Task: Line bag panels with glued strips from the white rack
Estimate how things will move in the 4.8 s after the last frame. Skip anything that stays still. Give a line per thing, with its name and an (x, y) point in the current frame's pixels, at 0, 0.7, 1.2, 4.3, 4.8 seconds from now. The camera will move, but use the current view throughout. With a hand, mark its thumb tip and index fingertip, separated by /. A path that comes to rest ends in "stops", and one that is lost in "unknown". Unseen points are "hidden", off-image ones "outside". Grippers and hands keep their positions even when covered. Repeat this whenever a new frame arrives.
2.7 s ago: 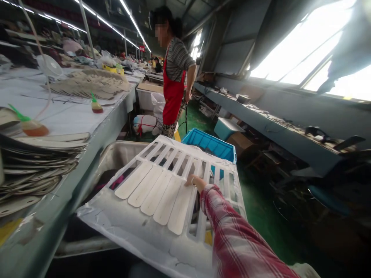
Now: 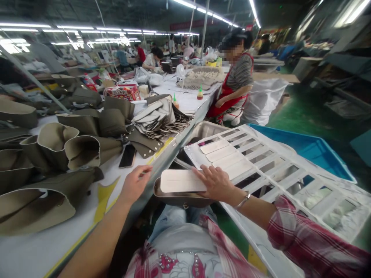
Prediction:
white rounded strip with olive backing: (184, 181) (175, 186) (185, 187) hidden (183, 190)
olive bag body: (180, 198) (175, 198) (185, 180) hidden (184, 180)
left hand: (153, 174)/(155, 170) (160, 182)/(161, 171) (193, 213)/(200, 187) unknown
right hand: (197, 194)/(192, 170) (191, 201)/(182, 183) (216, 184)/(212, 180) unknown

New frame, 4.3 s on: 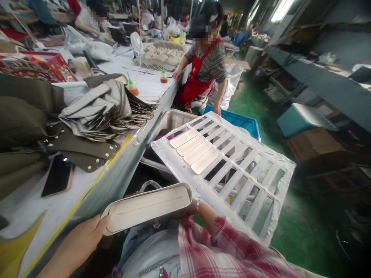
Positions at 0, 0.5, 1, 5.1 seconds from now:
olive bag body: hidden (148, 194) (149, 219) (148, 193)

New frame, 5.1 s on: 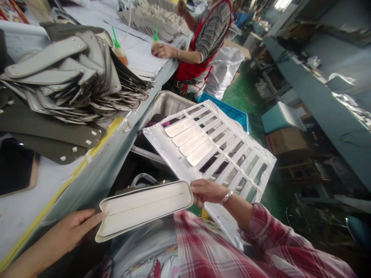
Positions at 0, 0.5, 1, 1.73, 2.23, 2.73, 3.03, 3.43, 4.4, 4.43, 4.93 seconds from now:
white rounded strip with olive backing: (146, 208) (151, 206) (142, 215) (160, 211) (161, 211) (157, 209) (149, 210) (142, 210) (155, 212) (158, 213) (154, 213)
olive bag body: (146, 192) (149, 194) (144, 260) (164, 235) (164, 227) (157, 223) (146, 225) (128, 225) (150, 209) (151, 211) (156, 221)
right hand: (190, 189)/(193, 195) (184, 195)/(193, 195) (184, 205)/(178, 193) (186, 184)/(180, 188) (182, 189)/(177, 185) (170, 189)/(162, 191) (156, 191)/(146, 192) (130, 195)/(122, 197) (178, 201)/(170, 189) (183, 208)/(176, 194) (187, 216)/(186, 220)

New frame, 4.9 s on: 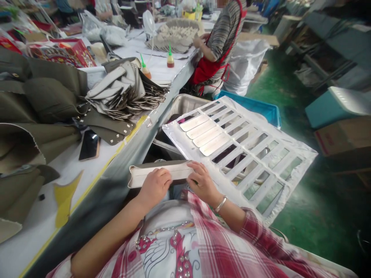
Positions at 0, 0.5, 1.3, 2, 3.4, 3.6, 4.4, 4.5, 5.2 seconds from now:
white rounded strip with olive backing: (165, 171) (166, 170) (161, 168) (156, 166) (161, 179) (161, 179) (164, 166) (165, 164) (165, 161)
olive bag body: (162, 164) (162, 163) (157, 157) (148, 155) (153, 209) (153, 209) (170, 162) (171, 158) (169, 143)
yellow plastic scraper: (65, 198) (65, 198) (65, 198) (65, 198) hidden (152, 177) (201, 172) stops
left hand: (171, 180)/(171, 184) (171, 177)/(170, 179) (153, 179)/(152, 177) (146, 175)/(146, 177) unknown
right hand: (190, 179)/(189, 183) (187, 177)/(195, 186) (172, 174)/(165, 184) (153, 174)/(146, 187) (108, 218)/(118, 231) (125, 194)/(124, 195) (197, 155)/(201, 160) (193, 153)/(199, 159) (184, 156)/(189, 158)

